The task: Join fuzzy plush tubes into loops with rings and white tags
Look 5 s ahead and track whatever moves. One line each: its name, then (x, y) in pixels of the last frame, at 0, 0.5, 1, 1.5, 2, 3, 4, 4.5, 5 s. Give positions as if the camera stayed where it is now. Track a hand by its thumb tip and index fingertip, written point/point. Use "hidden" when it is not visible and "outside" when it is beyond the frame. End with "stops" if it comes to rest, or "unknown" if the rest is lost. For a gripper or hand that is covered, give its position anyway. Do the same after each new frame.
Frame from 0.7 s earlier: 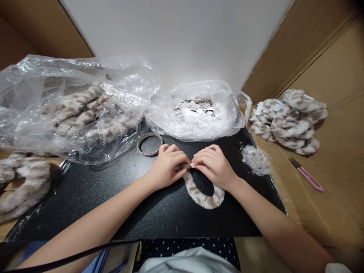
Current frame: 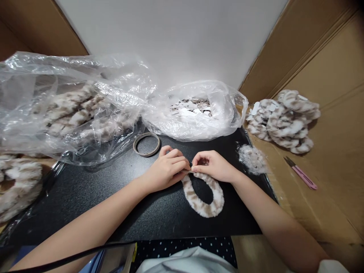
fuzzy plush loop with white tag: (202, 193) (203, 181) (197, 171) (192, 171) (189, 169) (182, 177) (183, 182) (181, 187) (178, 184)
left hand: (187, 168)/(187, 172) (184, 163)/(182, 159) (195, 163)/(199, 165) (191, 158)/(194, 159) (187, 154)/(188, 156) (190, 164)/(188, 170) (192, 165)/(193, 173) (193, 172)/(194, 177) unknown
right hand: (190, 171)/(194, 170) (194, 165)/(202, 153) (197, 157)/(204, 166) (192, 161)/(195, 166) (190, 170)/(190, 165) (201, 145)/(200, 149) (192, 166)/(193, 159) (188, 160)/(200, 161) (190, 163)/(189, 158)

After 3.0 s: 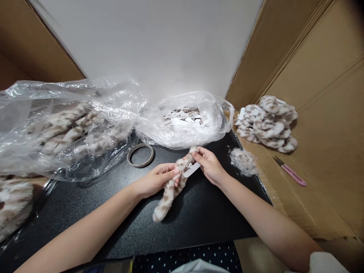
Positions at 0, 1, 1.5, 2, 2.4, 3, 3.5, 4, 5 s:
fuzzy plush loop with white tag: (175, 184) (176, 190) (174, 195) (172, 192) (170, 198) (169, 195) (174, 192) (177, 189) (178, 194)
left hand: (182, 171)/(181, 178) (183, 172)/(186, 180) (185, 178)/(187, 183) unknown
right hand: (191, 152)/(191, 156) (183, 173)/(185, 166) (179, 168)/(193, 167) (182, 170)/(181, 166) (176, 174)/(182, 174) (185, 172)/(172, 168) (183, 173)/(176, 170) (183, 173)/(185, 172) (181, 176)/(190, 181)

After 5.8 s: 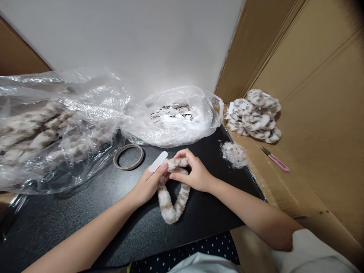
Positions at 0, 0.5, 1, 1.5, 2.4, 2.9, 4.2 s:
fuzzy plush loop with white tag: (173, 191) (173, 184) (176, 191) (175, 187) (174, 192) (173, 195) (183, 193)
left hand: (170, 163)/(166, 177) (166, 158)/(164, 172) (170, 165)/(168, 178) (164, 159)/(166, 175) (174, 166)/(172, 167) (176, 171)/(167, 178) (174, 171)/(173, 174)
right hand: (170, 177)/(175, 161) (172, 166)/(175, 158) (176, 171)/(169, 155) (177, 166)/(175, 161) (173, 170)/(176, 167) (170, 177)/(167, 166) (245, 139)/(244, 136)

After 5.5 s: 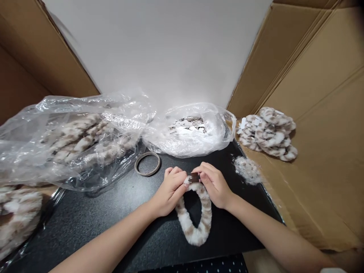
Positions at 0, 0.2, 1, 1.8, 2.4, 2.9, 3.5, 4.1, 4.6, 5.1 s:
pink thread snips: (201, 177) (201, 178) (202, 181) (201, 181) (200, 180) (201, 180) (204, 177) (286, 171) (287, 177) (287, 177)
left hand: (188, 181)/(184, 191) (189, 180)/(184, 190) (191, 182)/(187, 192) (191, 180)/(186, 192) (191, 180)/(185, 191) (191, 179)/(184, 190) (191, 179)/(184, 190) (190, 177)/(188, 185) (190, 178)/(191, 183) (186, 179)/(193, 179)
right hand: (201, 172)/(193, 177) (204, 179)/(199, 183) (194, 182)/(199, 185) (192, 181)/(202, 188) (191, 179)/(201, 188) (191, 179)/(206, 187) (199, 173)/(208, 185) (274, 164)/(280, 171) (184, 161)/(183, 161) (140, 164)/(142, 165)

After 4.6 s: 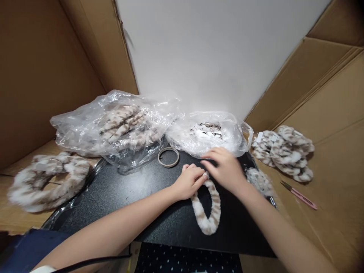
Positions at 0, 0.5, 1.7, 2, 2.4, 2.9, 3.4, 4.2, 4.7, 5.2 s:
thin roll of tape: (168, 157) (166, 158) (167, 157) (167, 154) (208, 164) (201, 172) (199, 171) (195, 166) (195, 166) (197, 167)
left hand: (206, 176)/(205, 181) (201, 176)/(207, 178) (200, 176)/(206, 171) (201, 176)/(207, 168) (207, 184)/(197, 149) (197, 185)/(196, 152) (203, 187)/(198, 153) (197, 177)/(196, 151) (198, 176)/(197, 150) (202, 180)/(200, 153)
right hand: (204, 160)/(203, 159) (162, 156)/(163, 156) (165, 172)/(167, 150) (166, 168)/(166, 141) (202, 173)/(213, 147) (195, 184)/(206, 165) (196, 196)/(212, 157) (254, 149)/(246, 151) (260, 159)/(263, 162) (224, 154)/(221, 151)

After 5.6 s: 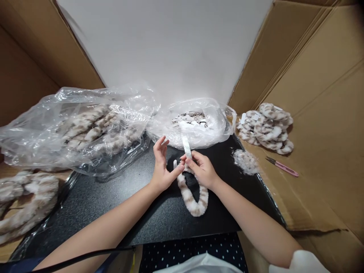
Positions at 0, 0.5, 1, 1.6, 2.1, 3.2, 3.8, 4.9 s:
thin roll of tape: (187, 151) (180, 161) (183, 161) (184, 163) (184, 159) (181, 157) (183, 158) (162, 147)
left hand: (186, 166)/(167, 139) (185, 174)/(177, 146) (176, 163)/(179, 144) (174, 153)/(180, 148) (187, 170)/(175, 140) (185, 170)/(170, 145) (181, 172)/(180, 144) (170, 154)/(152, 140)
right hand: (185, 159)/(181, 161) (182, 175)/(182, 159) (177, 180)/(185, 147) (178, 180)/(185, 148) (179, 174)/(185, 148) (185, 169)/(191, 144) (192, 167)/(192, 144) (196, 153)/(197, 141)

